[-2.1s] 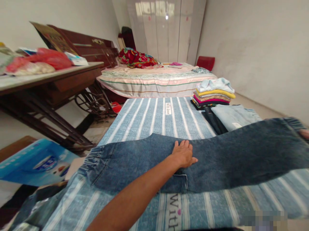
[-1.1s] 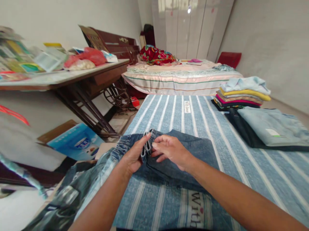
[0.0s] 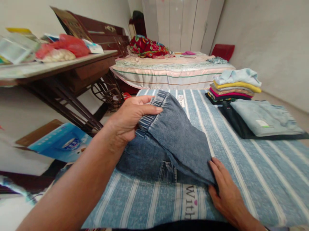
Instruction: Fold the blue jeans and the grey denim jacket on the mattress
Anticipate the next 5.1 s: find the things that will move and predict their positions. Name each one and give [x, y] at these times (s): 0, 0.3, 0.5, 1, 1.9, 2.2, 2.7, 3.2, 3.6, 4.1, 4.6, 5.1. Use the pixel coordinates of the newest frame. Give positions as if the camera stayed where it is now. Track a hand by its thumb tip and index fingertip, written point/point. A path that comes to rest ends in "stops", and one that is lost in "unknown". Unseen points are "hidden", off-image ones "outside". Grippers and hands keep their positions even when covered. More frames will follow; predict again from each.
blue jeans: [169, 148] [170, 147] [174, 147] [179, 147] [167, 159] [169, 159] [169, 159] [168, 160] [168, 159] [166, 158] stops
left hand: [165, 111]/[165, 101] [175, 99]/[178, 89] [189, 95]/[195, 90] [204, 92]/[211, 85] [136, 148]/[136, 138] [135, 151]/[134, 139] [134, 150]/[136, 135] [140, 145]/[136, 145] [137, 142]/[134, 145] [138, 149]/[133, 152] [137, 150]/[132, 148] [140, 135]/[136, 131]
right hand: [214, 183]/[211, 163] [213, 184]/[209, 163] [210, 184]/[212, 163] [211, 179]/[213, 162] [218, 184]/[201, 171] unknown

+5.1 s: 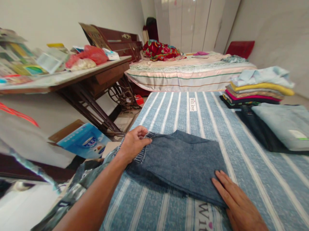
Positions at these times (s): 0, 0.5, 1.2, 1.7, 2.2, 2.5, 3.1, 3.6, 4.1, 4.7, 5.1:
blue jeans: [176, 164] [173, 162] [167, 154] [170, 160] [170, 160] [169, 160] [169, 160] stops
left hand: [151, 140]/[146, 135] [150, 146]/[147, 139] [186, 169]/[190, 160] [236, 198]/[229, 177] [236, 197]/[230, 176] [235, 196]/[230, 176] unknown
right hand: [236, 201]/[214, 182] [230, 199]/[212, 181] [232, 201]/[214, 178] [211, 143]/[209, 140] [213, 147]/[214, 145] [213, 144]/[216, 144] [215, 144]/[216, 144] [213, 146]/[217, 146] [212, 143]/[218, 145] [210, 144]/[209, 142] [207, 164]/[202, 152]

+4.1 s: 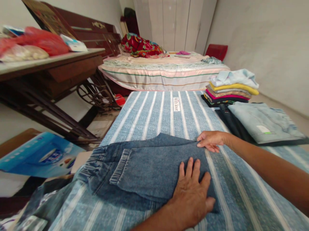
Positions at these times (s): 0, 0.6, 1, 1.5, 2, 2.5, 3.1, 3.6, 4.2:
blue jeans: [154, 171] [154, 172] [154, 173] [159, 174] [160, 175] [159, 176] [159, 179] [161, 177] [162, 175]
left hand: [217, 202]/[209, 175] [219, 204]/[209, 172] [194, 182]/[196, 183] [152, 171]/[141, 156] [153, 172]/[143, 156] [146, 169]/[138, 156] [141, 172]/[133, 158] [146, 175]/[134, 160] [141, 166]/[136, 154]
right hand: [196, 147]/[202, 147] [195, 148]/[193, 146] [192, 170]/[188, 156] [172, 211]/[166, 179] [170, 214]/[166, 180] [171, 214]/[166, 180] [171, 213]/[167, 181] [174, 216]/[170, 183] [173, 213]/[171, 180]

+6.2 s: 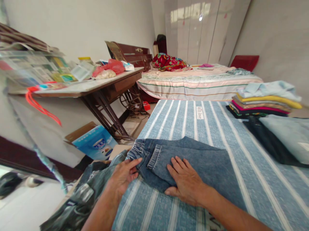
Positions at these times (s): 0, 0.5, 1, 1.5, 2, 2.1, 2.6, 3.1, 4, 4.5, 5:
left hand: [143, 159]/[137, 160] [151, 159]/[143, 154] [146, 162]/[140, 155] [156, 155]/[151, 158] [160, 154]/[156, 154] [162, 152]/[158, 151] [154, 150]/[151, 150] [151, 154]/[148, 147] [150, 154]/[148, 151] [170, 161]/[166, 149] [169, 158]/[164, 146]
right hand: [164, 191]/[167, 166] [161, 191]/[165, 166] [161, 191]/[165, 167] [162, 193]/[165, 167] [207, 170]/[205, 156] [213, 169]/[211, 157] [210, 179]/[207, 165] [194, 195]/[192, 171] [196, 196]/[192, 173] unknown

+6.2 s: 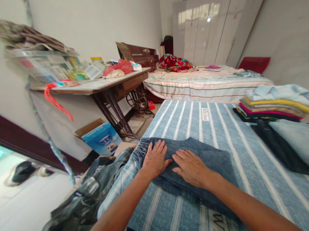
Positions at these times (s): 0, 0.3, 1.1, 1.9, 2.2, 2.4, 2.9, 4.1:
blue jeans: [183, 168] [184, 167] [184, 166] [183, 166] [183, 164] [184, 164] [182, 169] [207, 167]
left hand: [170, 159]/[167, 147] [169, 160]/[167, 148] [141, 159]/[131, 154] [154, 156]/[147, 151] [155, 156]/[147, 150] [158, 154]/[149, 149] [158, 152]/[149, 146] [195, 178]/[203, 162]
right hand: [174, 170]/[172, 159] [168, 170]/[169, 152] [164, 175]/[169, 151] [163, 176]/[169, 150] [163, 176]/[169, 150] [163, 176]/[170, 149] [171, 168]/[171, 147] [209, 142]/[202, 145]

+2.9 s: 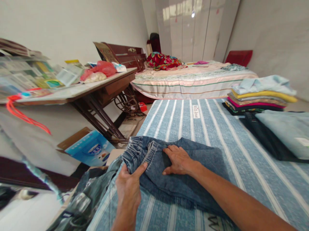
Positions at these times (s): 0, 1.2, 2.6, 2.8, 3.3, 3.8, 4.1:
blue jeans: [175, 175] [199, 171] [199, 166] [199, 165] [198, 166] stops
left hand: [146, 161]/[138, 156] [187, 186]/[194, 167] [207, 183]/[198, 158] [207, 185]/[197, 159] [206, 184]/[197, 159] [209, 172]/[208, 157] [212, 176]/[209, 158]
right hand: [163, 175]/[163, 152] [200, 143]/[193, 147] [199, 199]/[204, 162] [199, 199]/[204, 163] [198, 197]/[203, 163] [205, 192]/[214, 163] [203, 192]/[213, 166]

